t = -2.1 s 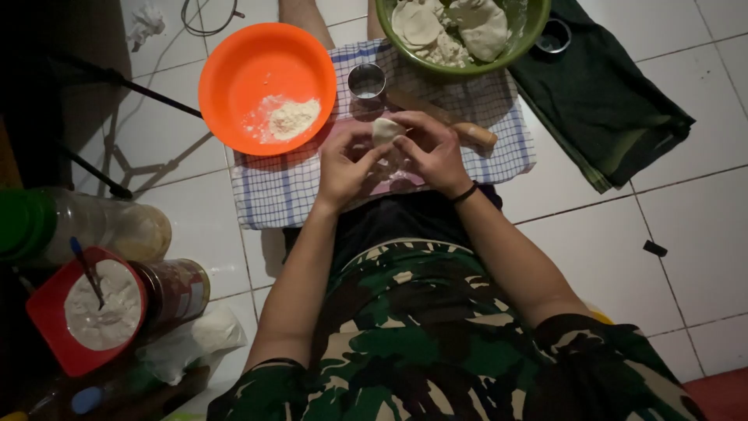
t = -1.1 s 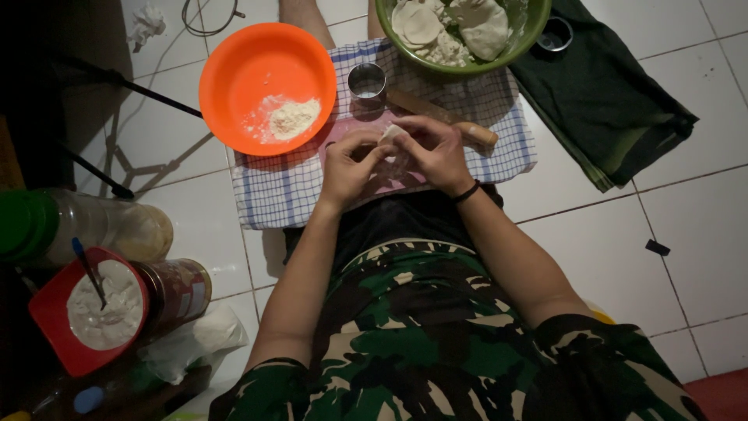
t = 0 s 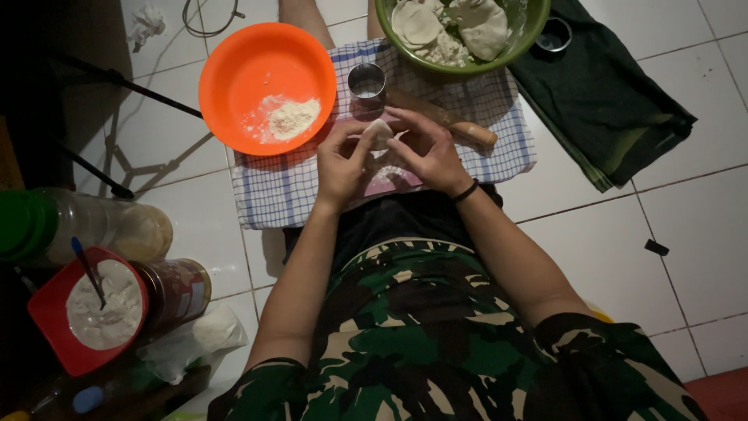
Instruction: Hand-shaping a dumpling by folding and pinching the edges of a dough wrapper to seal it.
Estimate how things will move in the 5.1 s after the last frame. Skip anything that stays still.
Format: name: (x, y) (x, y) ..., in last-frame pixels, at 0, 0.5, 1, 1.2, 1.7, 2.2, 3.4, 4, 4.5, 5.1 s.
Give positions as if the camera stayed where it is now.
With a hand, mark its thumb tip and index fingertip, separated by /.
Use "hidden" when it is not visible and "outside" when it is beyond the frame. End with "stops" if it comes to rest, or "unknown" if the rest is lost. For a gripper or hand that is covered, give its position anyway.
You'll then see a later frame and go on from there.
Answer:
left hand: (370, 124)/(372, 122) (380, 136)/(379, 133) (386, 142)/(389, 132) (386, 140)/(383, 120) (389, 144)/(385, 136) (386, 142)/(383, 132) (374, 131)/(371, 126) (388, 143)/(385, 131) (358, 125)/(368, 123) (380, 140)/(372, 134)
right hand: (386, 143)/(387, 112) (387, 141)/(383, 131) (389, 142)/(385, 123) (397, 130)/(393, 123) (388, 137)/(385, 123) (393, 135)/(392, 133) (377, 155)/(380, 142) (386, 139)/(389, 119) (378, 145)/(384, 114) (378, 148)/(378, 121)

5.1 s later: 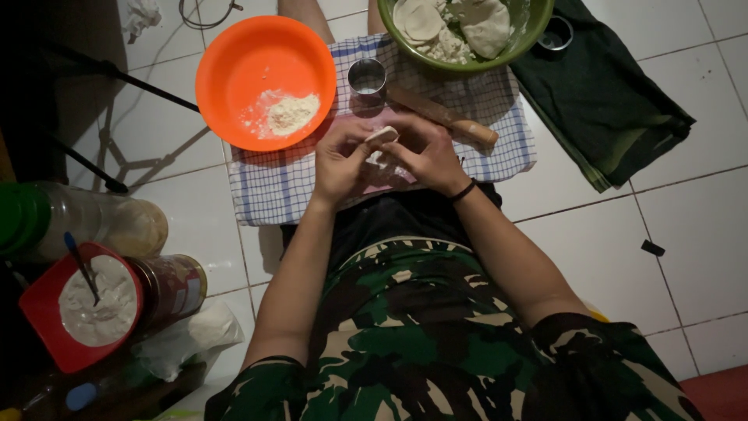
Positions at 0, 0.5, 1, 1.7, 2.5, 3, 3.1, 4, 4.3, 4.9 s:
left hand: (379, 139)/(371, 132) (384, 137)/(378, 122) (380, 138)/(377, 131) (373, 132)/(369, 127) (371, 126)/(368, 126) (381, 136)/(375, 126) (386, 141)/(378, 129) (379, 130)/(370, 124) (379, 134)/(375, 127) (386, 139)/(373, 113)
right hand: (378, 146)/(378, 120) (388, 142)/(388, 136) (394, 148)/(387, 137) (382, 151)/(383, 140) (391, 137)/(392, 132) (388, 139)/(391, 133) (388, 139)/(389, 135) (384, 140)/(385, 131) (381, 144)/(382, 138) (386, 144)/(389, 141)

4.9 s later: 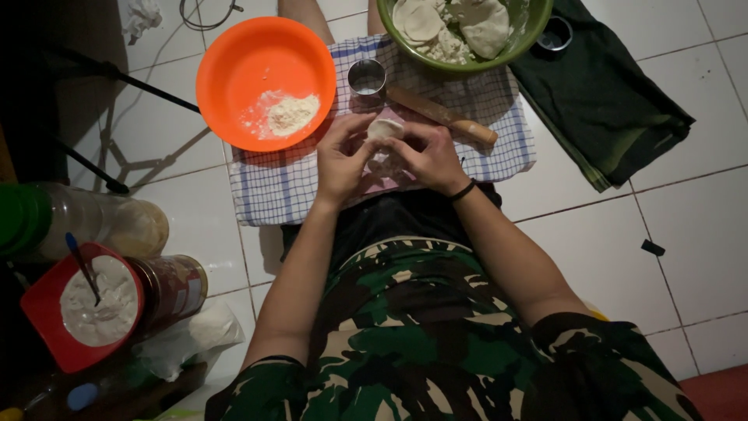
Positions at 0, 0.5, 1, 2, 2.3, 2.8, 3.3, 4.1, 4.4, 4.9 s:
left hand: (387, 139)/(374, 113) (376, 130)/(372, 123) (381, 137)/(373, 125) (364, 134)/(367, 128) (377, 140)/(377, 122) (375, 136)/(372, 132) (378, 132)/(378, 126) (377, 133)/(375, 120) (381, 133)/(378, 130) (370, 127)/(369, 122)

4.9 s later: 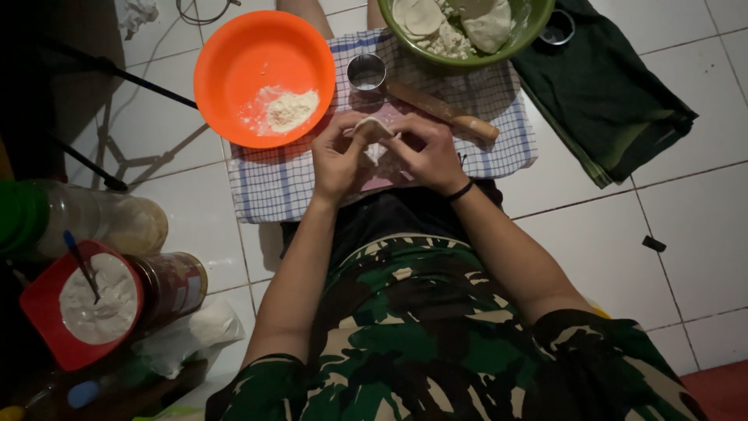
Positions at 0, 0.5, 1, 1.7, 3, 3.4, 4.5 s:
left hand: (369, 123)/(367, 118) (384, 137)/(380, 127) (389, 144)/(382, 135) (368, 127)/(363, 128) (380, 127)/(374, 121) (374, 128)/(374, 123) (374, 124)/(373, 125)
right hand: (383, 141)/(385, 136) (385, 138)/(389, 135) (393, 143)/(386, 135) (372, 159)/(371, 130) (391, 130)/(391, 125) (384, 136)/(386, 126) (385, 131)/(383, 121)

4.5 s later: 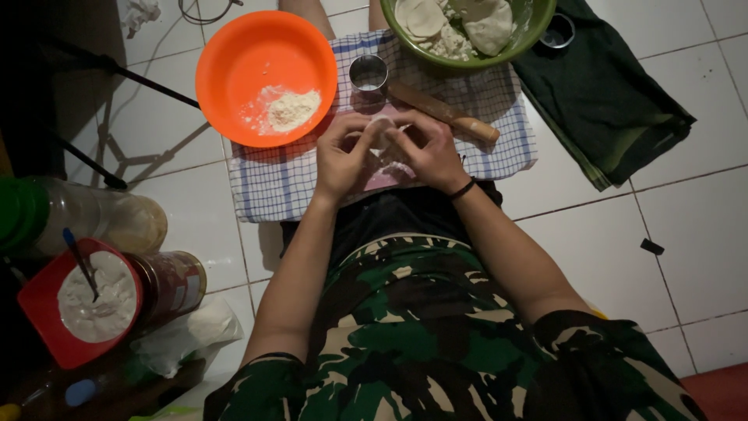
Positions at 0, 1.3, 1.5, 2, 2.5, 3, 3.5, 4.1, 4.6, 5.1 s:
left hand: (376, 125)/(374, 125) (389, 140)/(381, 128) (375, 125)/(372, 121) (374, 128)/(371, 120) (378, 136)/(373, 138) (388, 140)/(378, 115) (378, 136)/(373, 126) (373, 134)/(371, 129) (385, 138)/(385, 122) (381, 136)/(376, 132)
right hand: (386, 131)/(385, 122) (382, 141)/(383, 136) (380, 144)/(377, 131) (396, 127)/(399, 121) (382, 145)/(386, 124) (389, 143)/(391, 139) (385, 154)/(383, 139) (396, 136)/(394, 127) (401, 128)/(403, 122) (384, 144)/(389, 123)

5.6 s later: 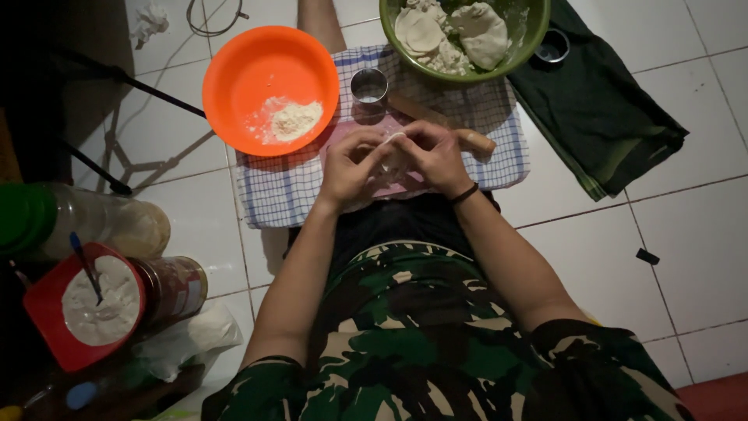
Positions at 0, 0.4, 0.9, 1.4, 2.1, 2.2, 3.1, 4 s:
white dough wrapper: (392, 140) (390, 141) (382, 144) (390, 137) (379, 147) (381, 143) (378, 148) (382, 136)
left hand: (393, 148)/(389, 140) (384, 139)/(381, 134) (374, 137)/(373, 134) (380, 145)/(377, 129) (386, 147)/(380, 145) (381, 143)/(378, 141) (385, 148)/(380, 140) (374, 132)/(369, 123)
right hand: (394, 138)/(395, 136) (382, 152)/(387, 143) (380, 164)/(385, 134) (394, 145)/(397, 136) (388, 159)/(387, 143) (396, 152)/(394, 139) (385, 161)/(383, 144) (391, 143)/(391, 134)

